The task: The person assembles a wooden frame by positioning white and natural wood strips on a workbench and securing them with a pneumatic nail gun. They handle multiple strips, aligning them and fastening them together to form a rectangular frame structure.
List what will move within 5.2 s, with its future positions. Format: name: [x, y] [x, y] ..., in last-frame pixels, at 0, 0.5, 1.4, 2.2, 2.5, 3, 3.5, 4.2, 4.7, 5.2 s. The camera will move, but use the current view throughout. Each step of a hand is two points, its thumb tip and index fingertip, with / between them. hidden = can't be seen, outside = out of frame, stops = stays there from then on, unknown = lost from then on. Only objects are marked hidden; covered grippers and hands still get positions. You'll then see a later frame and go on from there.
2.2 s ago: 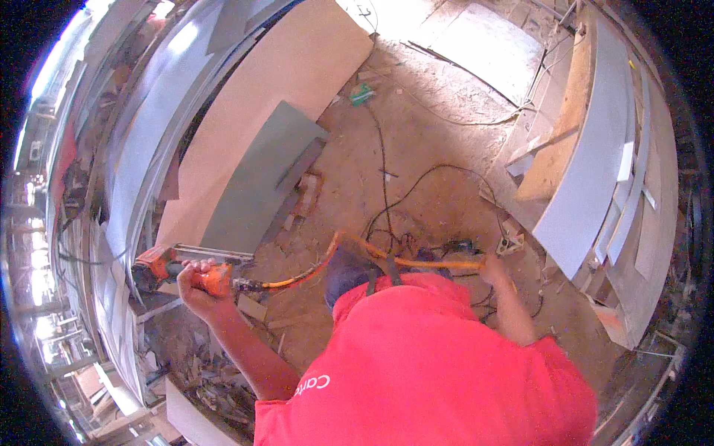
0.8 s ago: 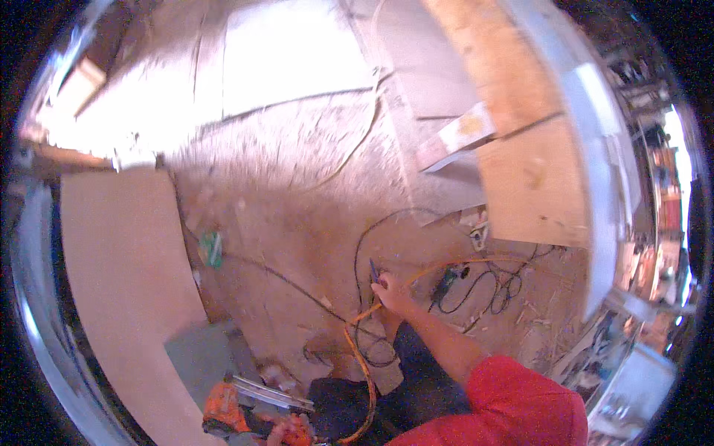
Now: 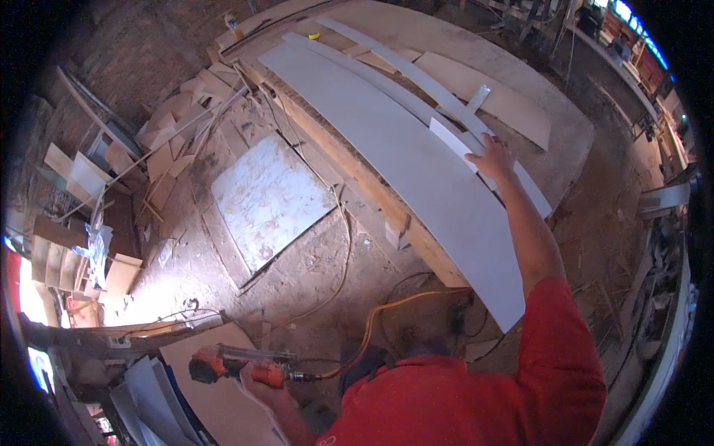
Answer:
orange pneumatic nail gun: [232, 366] [194, 238] [268, 104] [451, 176] [572, 207] [581, 141] [534, 121] [545, 128] stops
orange air hose: [374, 312] [334, 266] [341, 196] [419, 255] [522, 312] [594, 232] [581, 215] [564, 195] stops
wide white board: [407, 162] [407, 162] [407, 162] [407, 162] [407, 162] [407, 162] [407, 162] [387, 170] [398, 184] [385, 138]
long narrow white strip: [407, 98] [399, 94] [413, 77] stops
short white wood piece: [452, 140] [458, 145] [477, 113] stops
short white wood piece: [493, 182] [499, 180] [510, 137] stops
left hand: [241, 364]/[250, 365] [213, 251]/[217, 252] [272, 116]/[278, 119] [368, 183]/[392, 166] [372, 190]/[394, 156] unknown
right hand: [471, 155]/[488, 139] [473, 162]/[483, 152] [389, 123]/[398, 116] [433, 243]/[462, 244] [572, 271]/[591, 255] [585, 169]/[592, 169] [534, 157]/[549, 144] [514, 314]/[521, 336] [553, 319]/[543, 337] [547, 286]/[548, 299]

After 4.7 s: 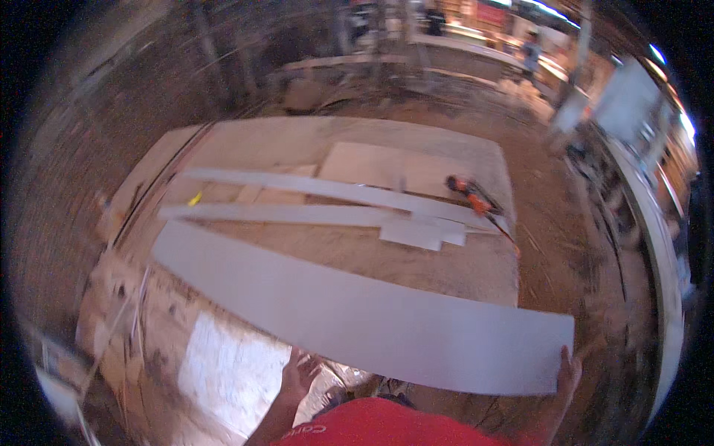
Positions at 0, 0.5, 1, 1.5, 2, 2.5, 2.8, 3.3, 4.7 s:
wide white board: [357, 318] [309, 289] [290, 212] [316, 169] [321, 150] stops
long narrow white strip: [324, 214] [324, 214] [324, 214] [324, 214] [324, 214] [347, 217] [354, 226] [358, 273] [355, 317]
short white wood piece: [411, 233] [411, 233] [411, 233] [411, 233] [407, 236] [406, 245] [423, 266] [458, 313] [448, 277]
short white wood piece: [451, 233] [451, 233] [451, 233] [450, 229] [449, 226] [451, 246] [451, 284] [466, 360] [407, 327]
left hand: [296, 347]/[309, 352] [308, 326]/[309, 317] [228, 201]/[235, 198] [245, 305]/[247, 300] [280, 300]/[278, 290] [347, 236]/[337, 209] [340, 240]/[339, 212] [327, 281]/[330, 251] [379, 314]/[377, 296]
right hand: [565, 348]/[563, 359] [545, 330]/[549, 332] [428, 295]/[433, 295] [441, 212]/[446, 208] [417, 263]/[428, 231] [416, 274]/[426, 236] [424, 295]/[444, 268] [447, 340]/[472, 315] [393, 349]/[402, 338]

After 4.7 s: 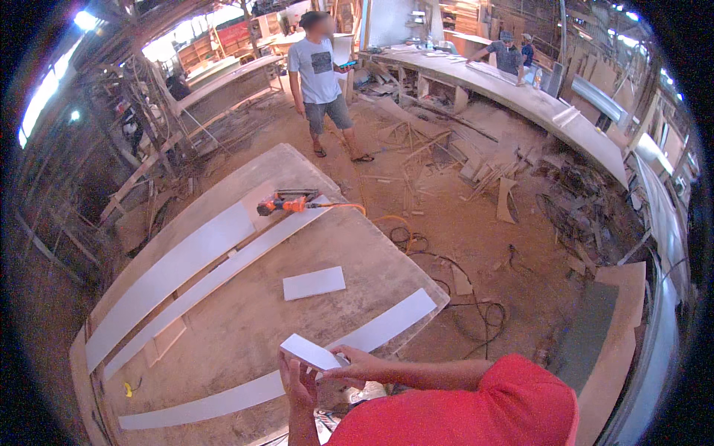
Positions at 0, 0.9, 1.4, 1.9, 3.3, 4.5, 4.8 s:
long narrow white strip: [273, 385] [273, 385] [273, 385] [273, 385] [288, 383] [300, 372] [291, 368]
short white wood piece: [311, 353] [333, 407] [379, 407] [454, 340] [372, 262] stops
left hand: [293, 360]/[284, 347] [293, 397]/[296, 385] [339, 397]/[333, 382] [410, 354]/[393, 347] [413, 326]/[394, 310] [386, 312]/[374, 310] [375, 316]/[366, 308]
right hand: [327, 374]/[331, 356] [385, 398]/[372, 392] [435, 390]/[418, 387] [477, 344]/[465, 335] [397, 269]/[389, 260] [402, 278]/[405, 272] [398, 273]/[404, 268]

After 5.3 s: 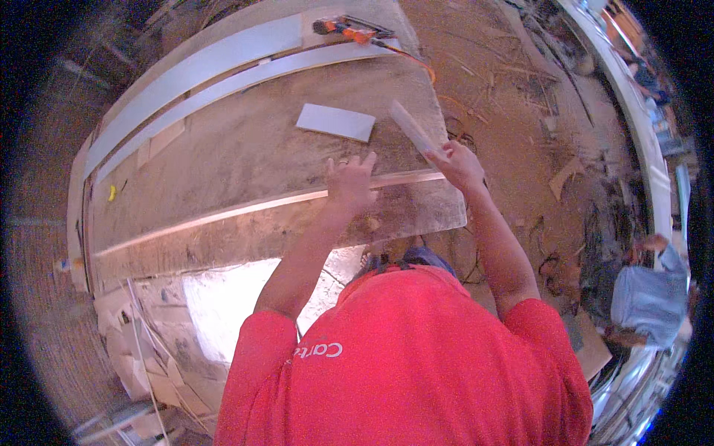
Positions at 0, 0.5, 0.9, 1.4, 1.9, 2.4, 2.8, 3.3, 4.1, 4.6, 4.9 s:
orange pneumatic nail gun: [348, 29] [348, 29] [348, 29] [348, 29] [348, 29] [348, 29] [348, 29] [348, 29] [341, 30] [521, 83] [553, 184]
orange air hose: [427, 69] [427, 69] [427, 69] [427, 69] [427, 69] [427, 69] [427, 69] [427, 69] [461, 120] [517, 178] [519, 201]
short white wood piece: [415, 132] [422, 122] [411, 115] [380, 191] [421, 198] [499, 214] [411, 197] [336, 205] [347, 130] stops
left hand: [373, 194]/[370, 155] [348, 220]/[327, 212] [344, 250]/[332, 247] [384, 231]/[366, 200] [431, 225]/[427, 205] [494, 220]/[499, 221] [406, 213]/[407, 201] [350, 219]/[327, 207] [354, 152]/[328, 127] [472, 163]/[456, 158] [505, 191]/[517, 200]
right hand: [427, 155]/[447, 149] [428, 134]/[433, 123] [421, 120]/[417, 118] [409, 231]/[406, 211] [444, 247]/[452, 221] [521, 262]/[520, 245] [522, 238]/[518, 230] [491, 160]/[489, 153] [355, 40]/[348, 22] [533, 109]/[524, 95] [561, 224]/[548, 200]

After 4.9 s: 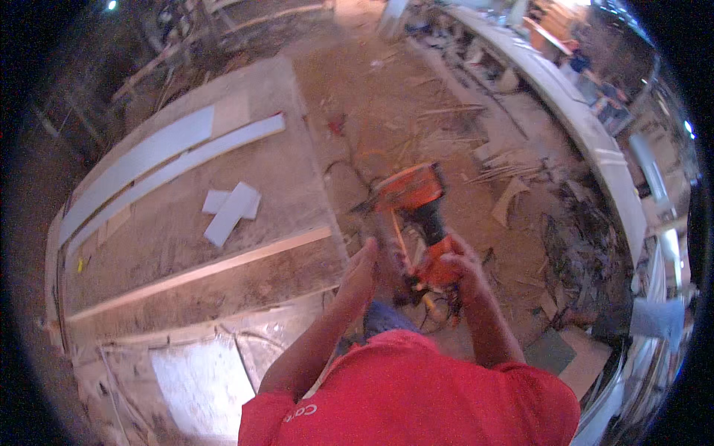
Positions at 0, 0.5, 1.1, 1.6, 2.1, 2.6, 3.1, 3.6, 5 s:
orange pneumatic nail gun: [422, 217] [399, 256] [483, 213] [502, 218] [476, 218] [486, 235] [510, 242] [501, 236] [381, 210]
orange air hose: [402, 245] [420, 320] [506, 284] [511, 298] [505, 301] [503, 328] [476, 329] [446, 293] hidden
long narrow white strip: [201, 272] [201, 272] [201, 272] [201, 272] [201, 272] [201, 272] [201, 272] [201, 272] [180, 282]
left hand: [370, 240]/[393, 245] [330, 278]/[360, 280] [435, 237]/[459, 242] [462, 224]/[472, 231] [438, 219]/[451, 232] [446, 229]/[462, 243] [467, 229]/[479, 253] [449, 253]/[443, 253] [202, 283]/[199, 279]
right hand: [443, 257]/[432, 236] [436, 295]/[448, 273] [473, 284]/[475, 269] [480, 290]/[482, 273] [468, 332]/[486, 308] [511, 305]/[522, 284] [530, 273]/[510, 264] [514, 252]/[502, 249] [369, 228]/[376, 231]

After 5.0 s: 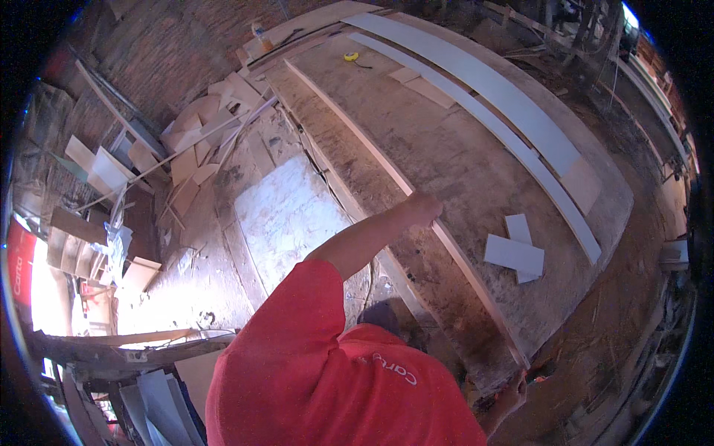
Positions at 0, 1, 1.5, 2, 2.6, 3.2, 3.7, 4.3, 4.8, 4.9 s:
orange pneumatic nail gun: [535, 376] [472, 407] [464, 414] [445, 427] [445, 419] [466, 406] [449, 408] [461, 441] [447, 402] [451, 392]
orange air hose: hidden [438, 383] [432, 390] [438, 394] [435, 388] [452, 384] [448, 384] [467, 389] [465, 363] [458, 354]
long narrow white strip: [418, 201] [395, 204] [437, 248] stops
short white wood piece: [514, 255] [514, 255] [514, 255] [524, 259] [541, 220] [524, 299] [525, 296] [536, 309] [536, 302] [537, 301]
left hand: [425, 223]/[427, 217] [380, 202]/[392, 192] [440, 265]/[456, 234] [497, 266]/[524, 236] [524, 229]/[544, 213] [526, 296]/[523, 293] [512, 280]/[528, 286] [501, 317]/[502, 325] stops
right hand: [520, 371]/[515, 373] [450, 393]/[452, 398] [438, 406]/[442, 407] [417, 416]/[420, 417] [421, 408]/[425, 408] [441, 398]/[445, 397] [426, 397]/[429, 398] [438, 430]/outside [451, 391]/[455, 402] [453, 383]/[453, 390]

